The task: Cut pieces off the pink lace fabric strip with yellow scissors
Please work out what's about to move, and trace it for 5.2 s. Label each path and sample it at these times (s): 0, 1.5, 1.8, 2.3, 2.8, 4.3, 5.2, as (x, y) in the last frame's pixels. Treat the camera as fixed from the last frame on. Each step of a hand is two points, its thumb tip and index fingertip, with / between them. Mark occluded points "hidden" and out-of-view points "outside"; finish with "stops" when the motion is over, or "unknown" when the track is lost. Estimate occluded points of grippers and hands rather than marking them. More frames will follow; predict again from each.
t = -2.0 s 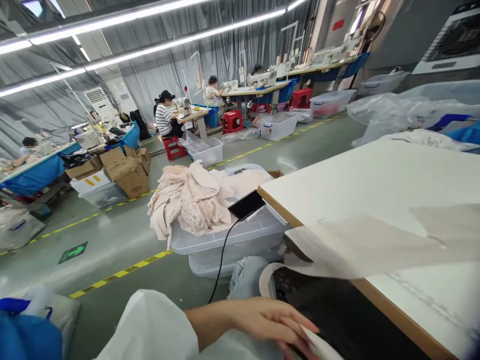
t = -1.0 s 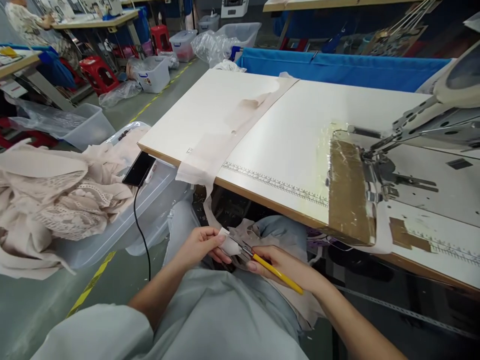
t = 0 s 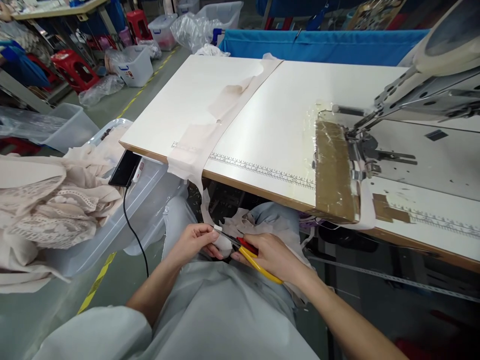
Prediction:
yellow-handled scissors: (249, 254) (294, 288) (258, 267) (247, 257) (242, 255) (274, 267) (258, 265)
pink lace fabric strip: (204, 140) (237, 159) (237, 159) (238, 155) (237, 156) (207, 138) (206, 137)
right hand: (231, 252)/(254, 256) (272, 281)/(283, 293) (238, 265)/(258, 270) (231, 257)/(253, 259) (229, 254)/(248, 256) (252, 262)/(266, 272) (235, 262)/(257, 266)

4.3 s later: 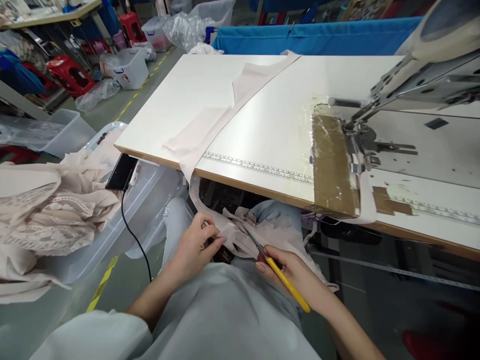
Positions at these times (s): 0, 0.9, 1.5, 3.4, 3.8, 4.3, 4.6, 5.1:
yellow-handled scissors: (275, 267) (258, 265) (252, 261) hidden (247, 259) (245, 256) stops
pink lace fabric strip: (201, 138) (200, 138) (201, 136) (222, 153) (226, 155) (228, 154) (228, 154) (234, 148)
left hand: (223, 238)/(219, 244) (220, 233)/(217, 242) (222, 236)/(217, 244) (201, 233)/(203, 236) (209, 236)/(209, 241) (213, 236)/(210, 243) (212, 236)/(209, 243) (211, 232)/(209, 236)
right hand: (251, 263)/(267, 272) (234, 263)/(258, 266) (234, 261)/(256, 264) unknown

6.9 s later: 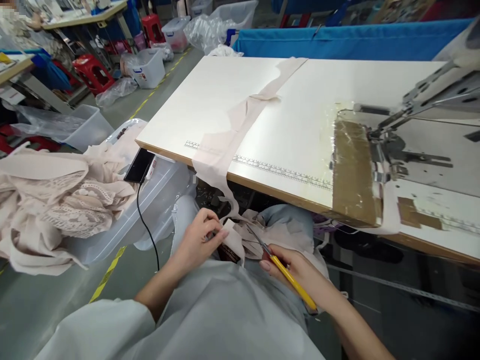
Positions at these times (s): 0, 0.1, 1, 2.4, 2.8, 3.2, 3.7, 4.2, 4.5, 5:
yellow-handled scissors: (281, 267) (279, 266) (266, 258) hidden (388, 343) (268, 266) (258, 258) (251, 254) (267, 267) (295, 271)
pink lace fabric strip: (225, 150) (226, 151) (226, 152) (234, 151) (245, 153) (243, 156) (244, 156) (249, 149) (249, 149) (220, 132)
left hand: (228, 231)/(223, 238) (227, 228)/(223, 236) (231, 225)/(228, 235) (229, 141)/(227, 152) (227, 230)/(224, 235) (227, 236)/(225, 242) (227, 234)/(225, 243) (226, 234)/(223, 242) (220, 205)/(217, 193) (182, 216)/(183, 213)
right hand: (256, 261)/(273, 269) (255, 262)/(272, 267) (243, 254)/(271, 260) unknown

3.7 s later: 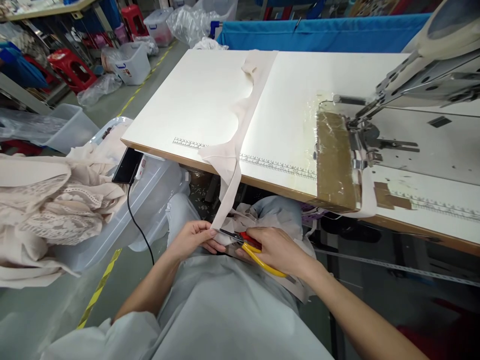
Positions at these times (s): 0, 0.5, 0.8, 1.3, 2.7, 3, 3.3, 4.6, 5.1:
yellow-handled scissors: (251, 249) (244, 246) (259, 257) (285, 258) (258, 253) (256, 252) (253, 251) hidden (255, 245)
pink lace fabric strip: (231, 150) (235, 143) (235, 143) (208, 127) (214, 134) (215, 132) (214, 131) (228, 147) (229, 148)
left hand: (219, 229)/(218, 238) (219, 229)/(216, 237) (212, 200)/(209, 189) (175, 214)/(177, 212) (224, 225)/(221, 235) (223, 227)/(220, 236) (226, 229)/(221, 240) (218, 223)/(214, 225) (218, 220)/(216, 228)
right hand: (235, 247)/(259, 248) (231, 244)/(255, 247) (242, 250)/(262, 256) (263, 254)/(278, 262) (238, 252)/(261, 256) (237, 251)/(260, 255) (235, 248)/(257, 252) unknown

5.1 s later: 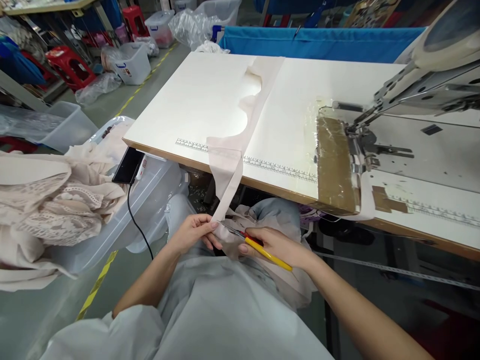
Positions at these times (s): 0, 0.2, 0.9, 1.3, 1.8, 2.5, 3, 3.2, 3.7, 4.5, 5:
yellow-handled scissors: (257, 247) (257, 242) (249, 241) (256, 246) (296, 254) (272, 255) (270, 251) (266, 248) (259, 249) (276, 250) (302, 274)
pink lace fabric strip: (233, 150) (234, 149) (235, 146) (241, 140) (235, 140) (227, 141) (225, 141) (224, 140) (225, 140) (231, 137) (221, 152)
left hand: (221, 222)/(218, 230) (222, 222)/(219, 229) (223, 224)/(219, 231) (214, 203)/(211, 193) unknown
right hand: (236, 247)/(258, 247) (238, 243)/(261, 243) (234, 241)/(256, 243) (242, 240)/(263, 247) (274, 248)/(288, 259) (252, 252)/(267, 259) (249, 252)/(267, 255) (249, 251)/(267, 254) (243, 251)/(267, 255) (256, 238)/(263, 246) unknown

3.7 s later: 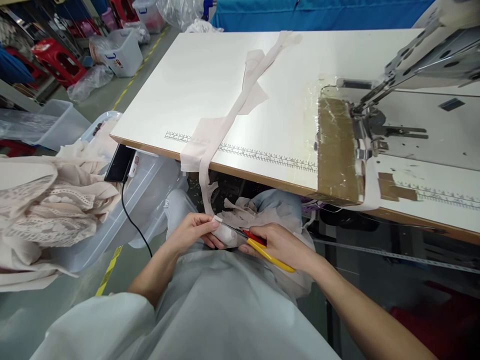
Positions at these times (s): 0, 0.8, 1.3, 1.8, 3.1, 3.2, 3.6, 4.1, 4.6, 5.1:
yellow-handled scissors: (255, 243) (271, 244) (300, 268) (329, 293) (245, 245) (246, 245) (242, 243) (260, 253) (288, 262) (289, 260)
pink lace fabric strip: (215, 131) (221, 127) (213, 145) (239, 142) (241, 148) (240, 148) (241, 146) (248, 127) (229, 136) (238, 229)
left hand: (222, 222)/(222, 233) (236, 176)/(232, 174) (215, 133)/(216, 137) (220, 227)/(218, 230) (217, 229)/(215, 234) (217, 229)/(216, 234) (218, 230)/(215, 236) (216, 204)/(214, 193) (189, 216)/(186, 213) (244, 231)/(239, 236)
right hand: (238, 246)/(263, 249) (250, 233)/(259, 240) unknown

